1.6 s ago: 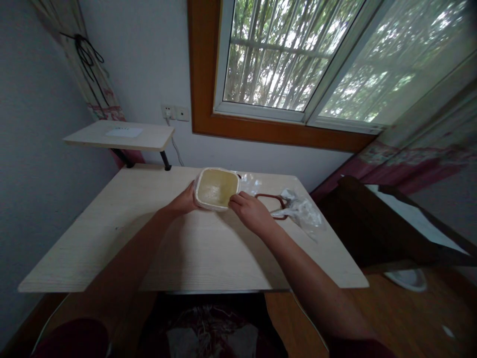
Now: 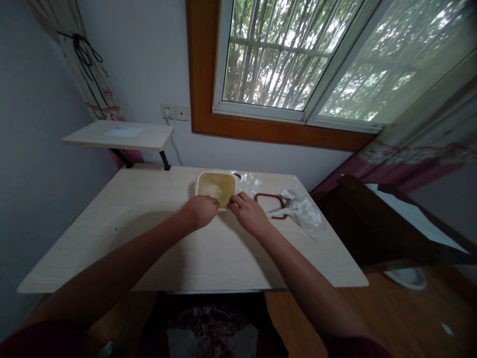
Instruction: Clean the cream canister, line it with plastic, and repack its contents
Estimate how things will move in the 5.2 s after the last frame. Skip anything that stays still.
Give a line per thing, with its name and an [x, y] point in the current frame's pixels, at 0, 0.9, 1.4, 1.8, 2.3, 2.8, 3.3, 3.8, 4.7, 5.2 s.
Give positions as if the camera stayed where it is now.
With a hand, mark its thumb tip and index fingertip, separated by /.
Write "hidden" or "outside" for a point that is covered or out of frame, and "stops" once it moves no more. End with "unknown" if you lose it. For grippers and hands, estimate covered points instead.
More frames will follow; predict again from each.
cream square canister: [215, 191] [213, 193] [216, 191] [216, 196] [218, 194] [212, 200] [211, 202] [210, 205] stops
clear plastic liner bag: [215, 190] [213, 189] [215, 191] [215, 196] [216, 195] [210, 201] [209, 202] [208, 206] [209, 209] [208, 212]
left hand: [214, 210]/[214, 210] [218, 213]/[219, 204] [201, 185]/[200, 168] [200, 189]/[203, 180] [201, 188]/[202, 176] [215, 179]/[211, 181] [208, 185]/[207, 183] [225, 185]/[225, 183] [219, 190]/[221, 192] unknown
right hand: [231, 209]/[230, 209] [230, 209]/[227, 209] [232, 208]/[229, 208] [237, 204]/[230, 199] [233, 207]/[233, 210] [229, 210]/[230, 212] [231, 212]/[229, 215] [231, 213]/[229, 216] [234, 214]/[232, 216] [229, 217]/[229, 222]

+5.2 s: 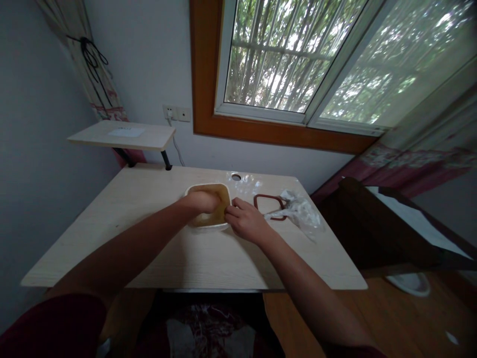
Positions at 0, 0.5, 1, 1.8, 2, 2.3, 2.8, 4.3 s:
cream square canister: [208, 207] [211, 208] [211, 203] [215, 204] [215, 204] [215, 203] [216, 200] [215, 205]
clear plastic liner bag: [207, 212] [209, 212] [209, 204] [213, 204] [214, 204] [214, 203] [214, 201] [214, 206]
right hand: [228, 217]/[228, 222] [232, 218]/[231, 221] [233, 215]/[225, 216] [229, 192]/[228, 179] [230, 193]/[229, 182] [231, 192]/[231, 180] [230, 191]/[230, 176] [225, 238]/[234, 181]

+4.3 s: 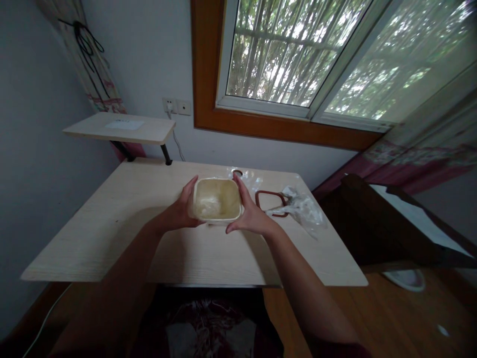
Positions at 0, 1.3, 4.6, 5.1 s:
clear plastic liner bag: [215, 202] [211, 202] [215, 189] [216, 188]
right hand: [226, 235]/[237, 176] [214, 232]/[238, 178] [243, 183]/[236, 175] [260, 211]/[261, 208]

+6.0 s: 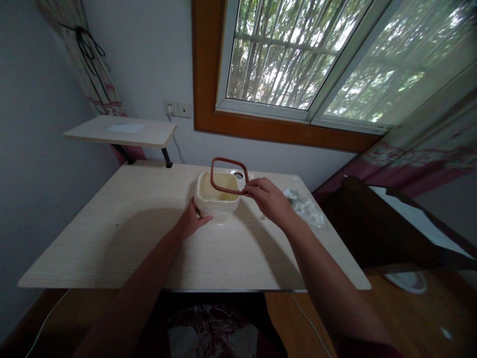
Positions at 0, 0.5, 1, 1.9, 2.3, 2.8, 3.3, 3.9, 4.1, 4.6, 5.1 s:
brown square rim ring: [230, 176] [219, 185] [219, 184] [224, 185] [223, 186] [223, 186] [223, 187] [221, 188] stops
left hand: [211, 217]/[202, 198] [211, 217]/[202, 198] [211, 217]/[202, 198] [205, 221]/[201, 194] [184, 193]/[188, 187] [208, 204]/[211, 200] [202, 197]/[204, 198] [204, 189]/[208, 183] [208, 174]/[212, 166] [206, 177]/[211, 169] [206, 180]/[212, 172]
right hand: [247, 195]/[240, 191] [237, 202]/[231, 200] [235, 202]/[230, 201] [210, 204]/[213, 199] [247, 190]/[236, 183] [240, 201]/[233, 198] [232, 205]/[229, 202] [241, 195]/[238, 181] [238, 185]/[234, 170] [227, 190]/[227, 173] [228, 192]/[228, 175]

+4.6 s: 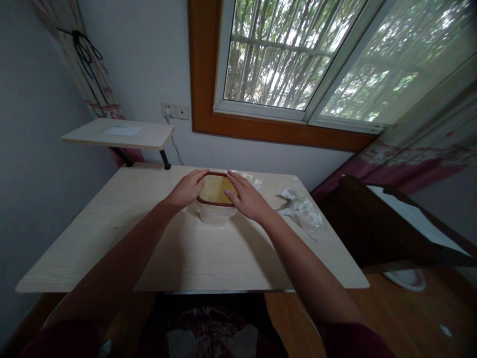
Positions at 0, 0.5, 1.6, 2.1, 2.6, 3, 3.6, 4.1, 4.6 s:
cream square canister: [216, 199] [216, 199] [217, 200] [219, 200] [219, 200] [219, 200] [218, 199] [218, 209] [217, 210]
brown square rim ring: [217, 189] [217, 191] [219, 192] [220, 191] [220, 192] [220, 192] [218, 191] [217, 208] [217, 209]
clear plastic liner bag: [216, 194] [216, 194] [216, 194] [216, 194] [216, 194] [216, 194] [218, 195] [217, 207] [217, 208]
left hand: [204, 178]/[209, 170] [203, 181]/[209, 173] [208, 192]/[208, 172] [210, 197]/[206, 173] [209, 197]/[205, 173] [209, 197]/[205, 173] [206, 220]/[204, 187] [206, 210]/[207, 195] [206, 205]/[210, 195]
right hand: [225, 191]/[225, 174] [226, 193]/[225, 176] [229, 203]/[234, 175] [227, 204]/[235, 177] [228, 204]/[236, 177] [228, 203]/[235, 177] [229, 220]/[236, 187] [218, 235]/[230, 194] [218, 233]/[230, 199]

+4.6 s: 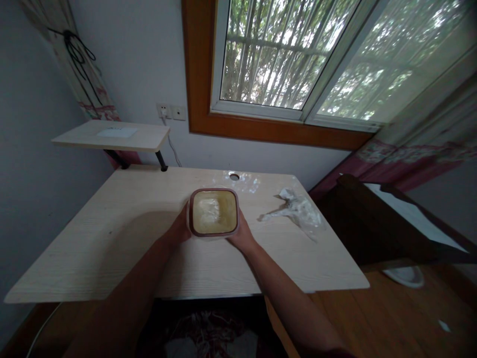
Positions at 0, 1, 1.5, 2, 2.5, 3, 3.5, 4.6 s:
cream square canister: [214, 213] hidden hidden [210, 201] [224, 200] [280, 187] hidden [287, 192]
brown square rim ring: [214, 212] [210, 204] [208, 200] [211, 194] [225, 193] [284, 177] hidden [292, 181]
clear plastic liner bag: [212, 212] hidden hidden [210, 198] [224, 197] [282, 183] hidden [289, 187]
right hand: [216, 236]/[227, 201] [235, 221]/[237, 198] [218, 229]/[213, 216] [223, 224]/[236, 190] [222, 222]/[244, 192] [267, 200]/[298, 187] unknown

